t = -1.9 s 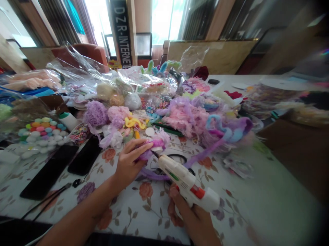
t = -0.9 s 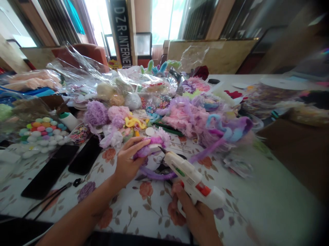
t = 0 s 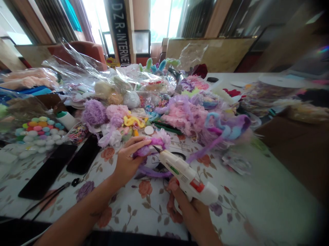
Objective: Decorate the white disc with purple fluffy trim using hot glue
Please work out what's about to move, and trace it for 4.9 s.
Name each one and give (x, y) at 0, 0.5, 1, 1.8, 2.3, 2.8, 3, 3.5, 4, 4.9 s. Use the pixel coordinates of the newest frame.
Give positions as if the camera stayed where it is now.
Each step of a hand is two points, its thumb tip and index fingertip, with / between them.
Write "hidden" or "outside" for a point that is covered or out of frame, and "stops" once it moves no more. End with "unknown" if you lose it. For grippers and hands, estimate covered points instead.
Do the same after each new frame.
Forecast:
left hand: (148, 152)/(150, 140) (148, 150)/(149, 139) (148, 150)/(149, 139) (149, 150)/(147, 137) (149, 151)/(147, 137) (149, 151)/(148, 138) (149, 151)/(149, 139) (148, 151)/(150, 140) (149, 150)/(145, 136) (149, 150)/(146, 137)

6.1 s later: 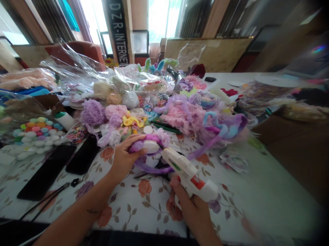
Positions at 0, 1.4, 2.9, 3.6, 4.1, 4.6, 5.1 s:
white hot glue gun: (186, 174) (185, 173) (184, 174) (183, 174) (281, 188) (292, 163) (290, 169)
white disc with purple fluffy edging: (150, 146) (148, 143) (148, 143) (145, 142) (134, 135) (144, 141) (153, 149)
long purple fluffy trim strand: (159, 172) (159, 172) (159, 172) (159, 172) (164, 160) (172, 160) (171, 159)
left hand: (148, 150)/(145, 136) (146, 146)/(142, 134) (146, 147)/(142, 134) (143, 143)/(137, 131) (135, 135)/(129, 126) (142, 143)/(137, 131) (150, 151)/(147, 138)
right hand: (170, 176)/(171, 198) (170, 176)/(171, 201) (170, 177)/(172, 203) (169, 177)/(165, 179) (241, 184)/(237, 183) (272, 167)/(284, 179) (177, 166)/(185, 138)

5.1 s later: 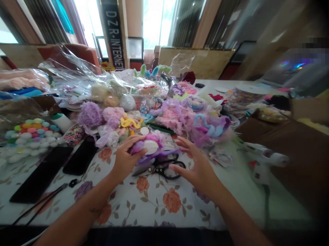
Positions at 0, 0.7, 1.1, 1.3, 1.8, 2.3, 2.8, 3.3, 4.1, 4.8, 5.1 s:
white disc with purple fluffy edging: (150, 147) (156, 149) (157, 150) (157, 150) (152, 145) (148, 147) (149, 148) (151, 151) (153, 153) stops
long purple fluffy trim strand: (167, 152) (147, 163) (146, 161) (148, 159) (162, 152) (149, 156) (157, 156) (161, 153) (165, 151) (167, 148) (166, 148)
left hand: (147, 149)/(145, 137) (142, 148)/(151, 140) (146, 156)/(152, 141) (150, 155)/(152, 140) (140, 151)/(147, 140) (138, 147)/(148, 140) (142, 148)/(150, 141) (147, 152)/(152, 144) (152, 155)/(152, 144) (151, 153)/(149, 137) (150, 153)/(149, 137)
right hand: (172, 161)/(179, 137) (157, 152)/(163, 129) (159, 153)/(163, 131) (158, 152)/(162, 130) (163, 148)/(169, 139) (146, 160)/(152, 152) (158, 156)/(151, 150) (159, 150)/(158, 154) (161, 146)/(169, 157) (164, 145)/(165, 146) (164, 145)/(162, 146)

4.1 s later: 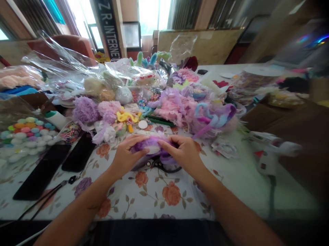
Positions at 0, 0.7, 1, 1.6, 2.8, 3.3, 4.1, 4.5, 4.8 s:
left hand: (150, 149)/(149, 138) (148, 148)/(147, 131) (148, 147)/(146, 131) (150, 149)/(151, 140) stops
right hand: (159, 140)/(168, 151) (162, 139)/(164, 140) (162, 139)/(160, 140) (162, 143)/(159, 146) (162, 141)/(161, 141) (159, 143)/(162, 149) stops

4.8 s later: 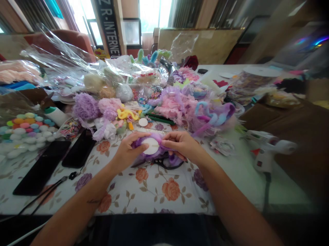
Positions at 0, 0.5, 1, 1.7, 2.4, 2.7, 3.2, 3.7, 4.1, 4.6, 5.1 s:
white disc with purple fluffy edging: (150, 146) (150, 145) (149, 144) (149, 143) (147, 142) (148, 143) (150, 145) (153, 147) (129, 127) (149, 138) (150, 142)
long purple fluffy trim strand: (163, 143) (163, 144) (161, 143) (162, 143) (160, 147) (162, 148) (164, 149) (166, 151) (153, 133) (165, 138) (164, 140)
left hand: (150, 144)/(151, 135) (150, 144)/(151, 135) (149, 143)/(148, 133) (148, 142)/(148, 132) (145, 140)/(144, 129) (147, 142)/(147, 131) (150, 143)/(149, 134) (152, 145)/(149, 132) (128, 126)/(120, 119) (148, 141)/(139, 127) (148, 143)/(148, 131)
right hand: (161, 142)/(162, 145) (161, 143)/(163, 147) (159, 142)/(161, 146) (161, 137)/(160, 139) (158, 140)/(153, 135) (157, 141)/(153, 134) (155, 142)/(152, 136) (153, 145)/(150, 133) (157, 141)/(157, 141) (151, 143)/(152, 135) (153, 146)/(152, 139)

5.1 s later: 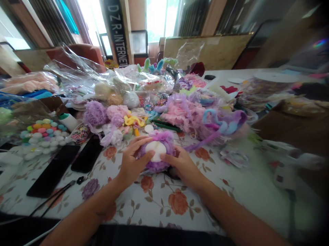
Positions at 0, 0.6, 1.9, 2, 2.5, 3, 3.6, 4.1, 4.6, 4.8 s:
white disc with purple fluffy edging: (156, 150) (160, 149) (167, 141) (167, 142) (162, 154) (163, 153) (163, 152) (162, 151) (163, 150) (163, 146)
long purple fluffy trim strand: (171, 149) (174, 149) (181, 139) (181, 139) (176, 148) (177, 147) (177, 146) (177, 145) (176, 143) (176, 141)
left hand: (154, 151)/(154, 139) (157, 154)/(157, 138) (159, 158)/(156, 138) (156, 154)/(155, 136) (158, 163)/(160, 142) (159, 164)/(160, 141) (161, 165)/(160, 141) (160, 161)/(159, 139) (159, 159)/(158, 139) (158, 156)/(156, 139)
right hand: (159, 154)/(158, 147) (164, 152)/(162, 145) (169, 144)/(168, 137) (168, 145)/(167, 139) (166, 158)/(163, 148) (166, 156)/(162, 145) (166, 155)/(162, 145) (166, 153)/(163, 145) (165, 150)/(163, 144) (165, 148)/(164, 143)

